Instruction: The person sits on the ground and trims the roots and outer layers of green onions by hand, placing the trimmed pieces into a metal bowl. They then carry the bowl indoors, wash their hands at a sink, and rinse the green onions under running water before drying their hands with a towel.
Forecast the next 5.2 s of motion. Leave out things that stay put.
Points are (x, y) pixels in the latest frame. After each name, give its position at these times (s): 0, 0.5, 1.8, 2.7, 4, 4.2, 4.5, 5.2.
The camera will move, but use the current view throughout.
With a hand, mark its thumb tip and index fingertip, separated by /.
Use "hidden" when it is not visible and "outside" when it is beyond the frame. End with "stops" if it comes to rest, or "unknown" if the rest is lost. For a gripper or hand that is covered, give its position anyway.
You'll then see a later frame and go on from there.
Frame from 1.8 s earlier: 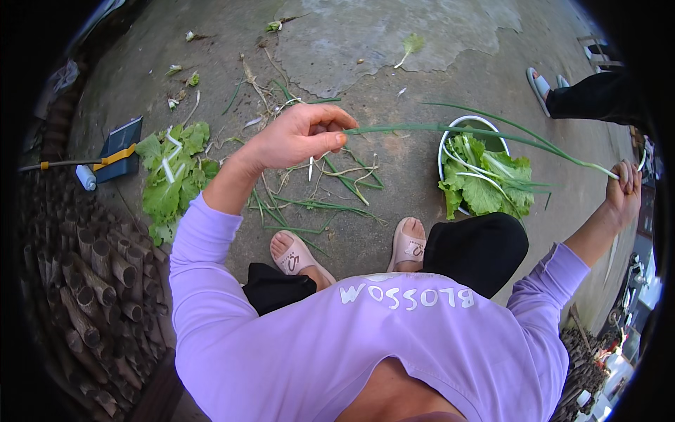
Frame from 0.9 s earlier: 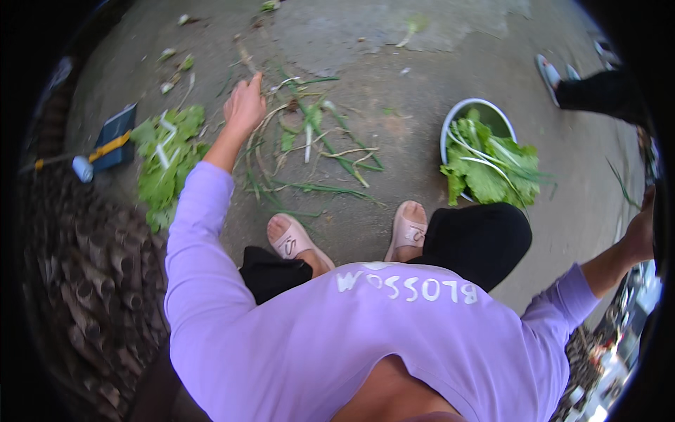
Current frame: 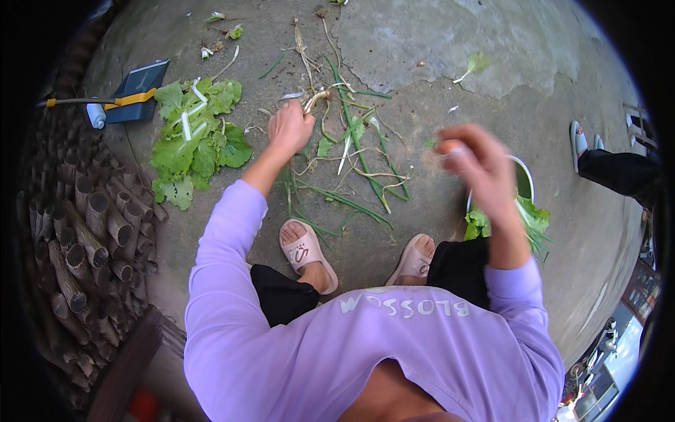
green onion: (294, 124) (423, 148) (436, 153) (480, 169) (440, 165) (436, 166) (436, 176) (430, 176)
left hand: (310, 115)/(302, 113) (414, 137)/(403, 125) (442, 151)/(448, 156) (353, 104)/(348, 106) (440, 157)/(433, 163) (431, 155)/(420, 167) (393, 127)/(391, 141) (421, 157)/(414, 172)
right hand: (450, 146)/(444, 138) (422, 134)/(414, 138) (458, 138)/(442, 139) (492, 197)/(469, 172) (453, 166)/(439, 176) (449, 167)/(436, 178) (451, 176)/(438, 188) (443, 178)/(433, 190)

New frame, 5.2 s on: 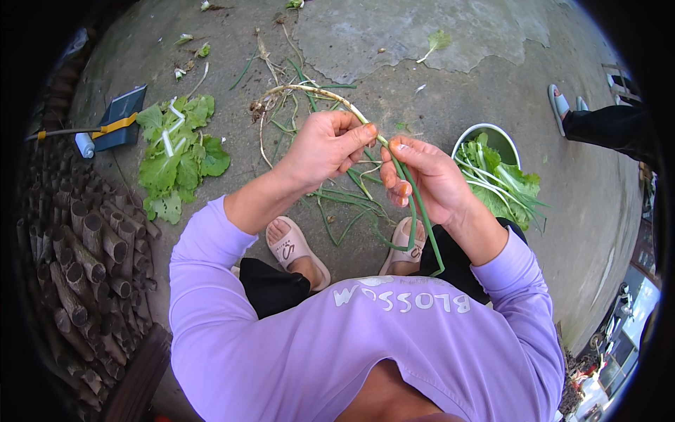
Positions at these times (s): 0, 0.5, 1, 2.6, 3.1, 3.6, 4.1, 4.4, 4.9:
green onion: (385, 143) (406, 138) (464, 133) (406, 159) (421, 161) (398, 152) (368, 145) (399, 138) (416, 126)
left hand: (373, 127)/(370, 144) (311, 81)/(307, 88) (236, 110)/(232, 109) (274, 66)/(284, 73) (246, 97)/(240, 103) (304, 87)/(310, 113) (361, 126)/(359, 120) (326, 94)/(322, 95) (334, 103)/(337, 87)
right hand: (398, 143)/(390, 156) (426, 139)/(409, 149) (489, 146)/(458, 152) (418, 171)/(380, 141) (429, 171)/(396, 137) (402, 160)/(383, 135) (377, 150)/(369, 150) (396, 141)/(392, 150) (428, 125)/(416, 140)

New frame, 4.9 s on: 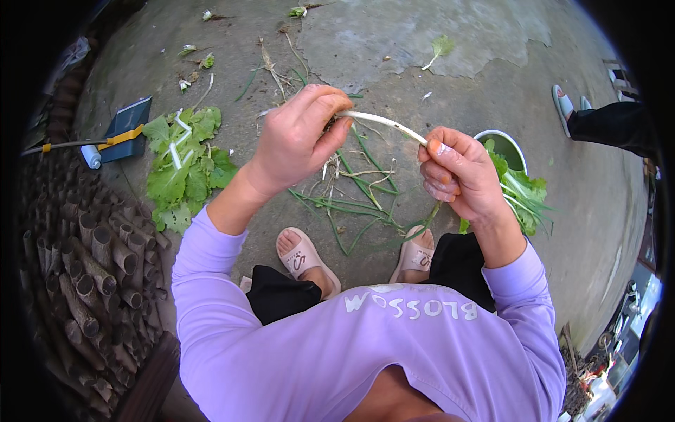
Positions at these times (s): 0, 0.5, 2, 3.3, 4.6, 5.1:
green onion: (425, 142) (425, 139) (543, 151) (626, 236) (493, 189) hidden
green onion: hidden hidden hidden (297, 101) (365, 130) (410, 133)
left hand: (343, 120)/(345, 104) (308, 82)/(318, 82) (346, 56)/(352, 71) (291, 108)/(284, 90) (329, 74)/(327, 78) (383, 92)/(401, 89)
right hand: (436, 142)/(425, 156) (436, 141)/(426, 154) (606, 156)/(604, 163) (646, 214)/(645, 205) (397, 150)/(397, 143) (423, 138)/(413, 129)

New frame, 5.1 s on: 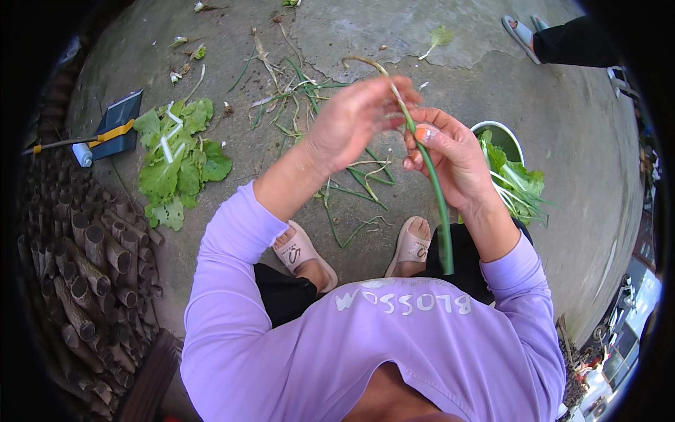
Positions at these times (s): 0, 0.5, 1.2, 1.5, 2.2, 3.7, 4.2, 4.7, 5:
green onion: (410, 123) (414, 126) (404, 149) (422, 167) (407, 132) (409, 165) (401, 136) (406, 138) (403, 144)
left hand: (383, 81)/(401, 78) (411, 113)/(408, 121) (366, 89)/(355, 97) (300, 57)/(293, 64) (408, 113)/(400, 113) (251, 65)/(250, 60) (403, 126)/(400, 128) (381, 121)/(388, 127) (394, 124)/(392, 128)
right hand: (424, 129)/(413, 119) (419, 128)/(417, 123) (412, 148)/(392, 135) (437, 172)/(404, 152) (409, 145)/(405, 134) (420, 167)/(402, 177) (402, 150)/(396, 153) (410, 144)/(405, 150) (403, 152)/(404, 152)

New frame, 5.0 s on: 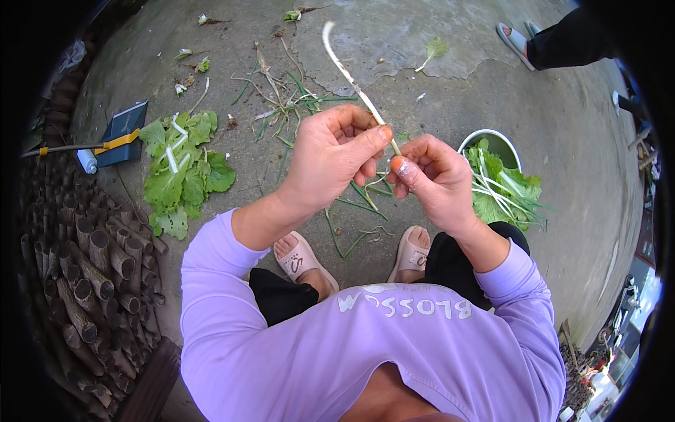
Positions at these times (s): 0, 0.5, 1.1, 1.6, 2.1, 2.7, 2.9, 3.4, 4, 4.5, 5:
green onion: (398, 153) (401, 153) (407, 139) (433, 136) (452, 136) (415, 144) (390, 146) (394, 138) (405, 140) (403, 133) (398, 147)
left hand: (389, 134)/(387, 138) (392, 144)/(393, 149) (392, 140)/(394, 140) (273, 63)/(284, 62) (193, 68)/(200, 65) (379, 106)/(384, 91) (391, 99)/(389, 99) (382, 101)/(380, 114) (374, 109)/(382, 112) (392, 124)/(393, 126) (379, 132)/(381, 138)
right hand: (398, 161)/(399, 161) (408, 155)/(400, 165) (413, 144)/(408, 149) (436, 141)/(430, 150) (461, 140)/(452, 149) (421, 130)/(410, 146) (398, 135)/(381, 141) (394, 137)/(391, 140) (413, 139)/(405, 144) (403, 141)/(399, 136) (405, 148)/(397, 153)

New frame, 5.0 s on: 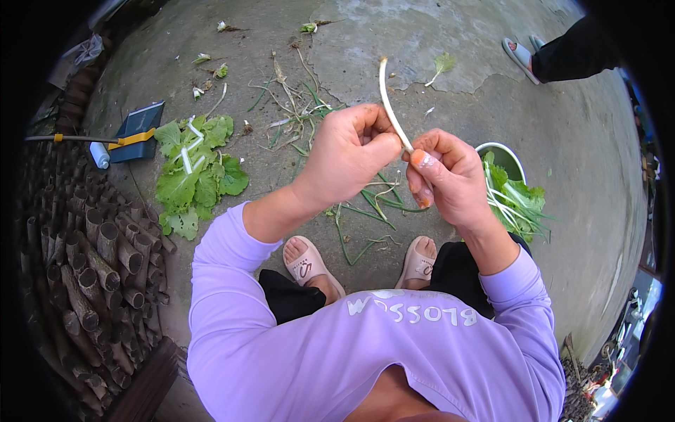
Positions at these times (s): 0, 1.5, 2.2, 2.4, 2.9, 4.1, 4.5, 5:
green onion: (411, 152) (440, 141) (459, 169) (468, 158) (493, 145) (495, 199) stops
pile of green onion trimmings: (364, 203) (364, 203) (364, 203) (364, 203) (364, 203) (350, 181) (348, 174) (332, 153)
left hand: (394, 137)/(397, 143) (364, 113)/(363, 106) (341, 60)/(329, 46) (425, 136)/(426, 114) (364, 149)/(371, 140) (349, 232)/(358, 224) (357, 162)/(353, 144) (351, 183)/(348, 179)
right hand: (418, 153)/(411, 157) (450, 138)/(440, 149) (483, 113)/(470, 126) (525, 101)/(516, 112) (590, 135)/(587, 143) (491, 203)/(495, 202) (516, 183)/(514, 176) (409, 199)/(405, 183)

